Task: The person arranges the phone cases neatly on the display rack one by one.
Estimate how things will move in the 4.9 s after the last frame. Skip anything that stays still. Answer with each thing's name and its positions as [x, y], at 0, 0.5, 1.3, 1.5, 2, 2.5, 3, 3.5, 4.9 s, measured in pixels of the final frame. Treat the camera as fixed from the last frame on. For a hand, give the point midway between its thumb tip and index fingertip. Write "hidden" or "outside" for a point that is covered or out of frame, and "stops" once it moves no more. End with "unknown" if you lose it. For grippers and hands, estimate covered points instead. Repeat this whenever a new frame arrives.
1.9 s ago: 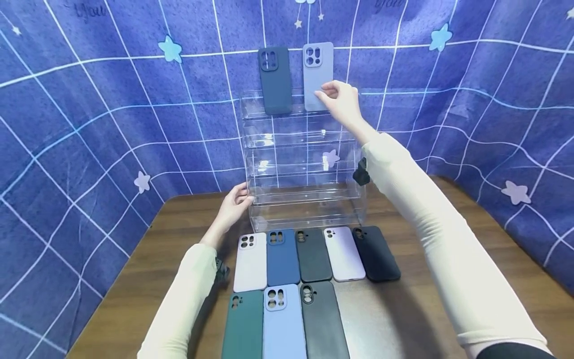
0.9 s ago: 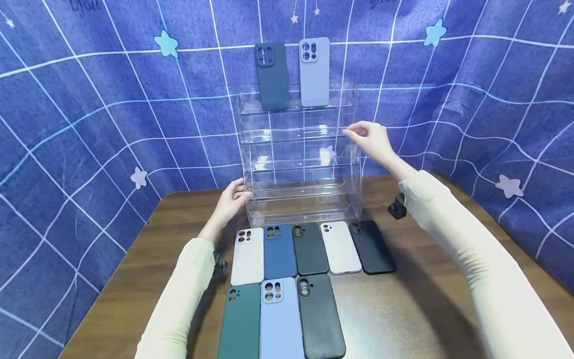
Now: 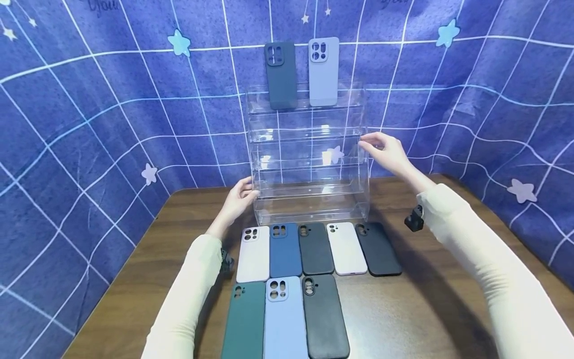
right hand: [355, 141] [363, 156] [352, 198] [345, 212] [328, 241] [317, 269] [318, 280] [322, 289] [331, 297]

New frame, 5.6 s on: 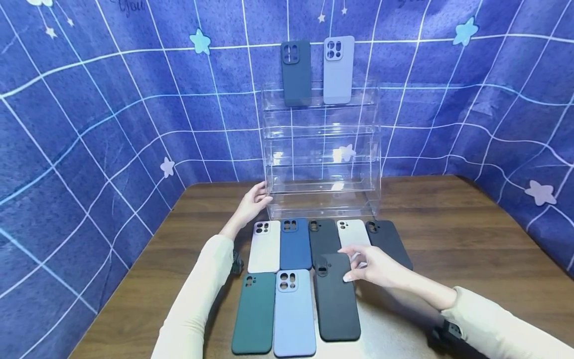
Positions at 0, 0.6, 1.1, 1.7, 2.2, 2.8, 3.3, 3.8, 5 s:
black phone case with oval camera cutout: [336, 296] [335, 287] [336, 274] [334, 256] [337, 249] [337, 224] [340, 195] [348, 168] [351, 112]
right hand: [335, 265] [332, 251] [335, 237] [335, 222] [340, 215] [341, 192] [345, 166] [354, 138] [362, 85]

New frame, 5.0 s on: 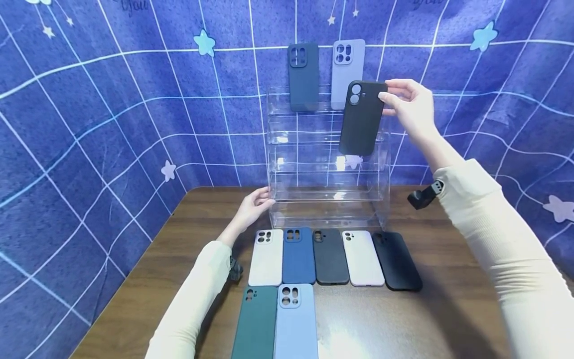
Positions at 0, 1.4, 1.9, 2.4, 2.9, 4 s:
black phone case with oval camera cutout: [362, 119] [352, 104] [350, 109] stops
right hand: [375, 90] [361, 80] [360, 88] [366, 93] [369, 104] [355, 144]

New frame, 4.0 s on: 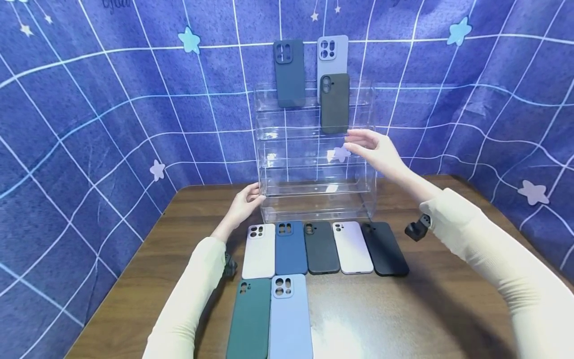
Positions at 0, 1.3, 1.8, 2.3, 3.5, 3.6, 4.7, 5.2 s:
light blue phone case: [290, 317] [290, 317] [290, 317] [290, 317] [292, 320] [292, 320] [296, 324] [302, 312]
right hand: [341, 138] [320, 216] [299, 244] [290, 272] [293, 292] [295, 293] [301, 301] [302, 282]

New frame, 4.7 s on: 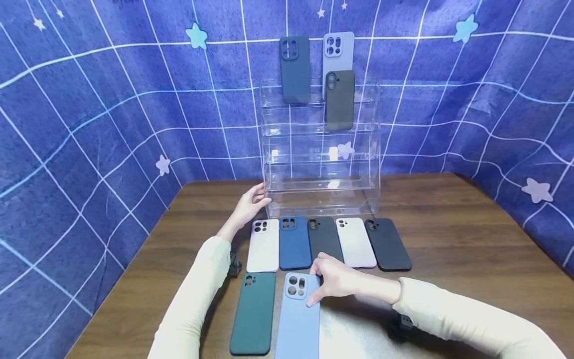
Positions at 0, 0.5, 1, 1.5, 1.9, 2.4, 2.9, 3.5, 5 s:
light blue phone case: [300, 318] [305, 306] [311, 292] [313, 280] [313, 270] [317, 248] [322, 220] [322, 194] [315, 124]
right hand: [305, 294] [306, 275] [306, 255] [312, 243] [315, 234] [320, 213] [327, 187] [327, 162] [322, 95]

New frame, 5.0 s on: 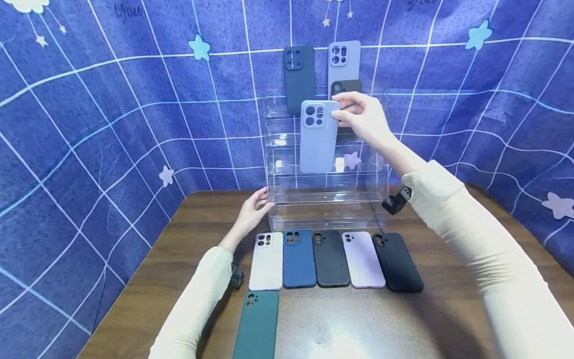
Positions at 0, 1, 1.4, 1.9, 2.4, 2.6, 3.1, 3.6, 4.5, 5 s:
light blue phone case: [319, 137] [311, 101] [306, 106] [302, 111] stops
left hand: [265, 195] [264, 196] [264, 197] [264, 197] [264, 196] [264, 196] [264, 196] [264, 196] [260, 205] [246, 221]
right hand: [327, 106] [321, 75] [313, 80] [310, 91] [310, 105] [313, 110] [330, 113] [352, 128] [387, 160] [381, 178]

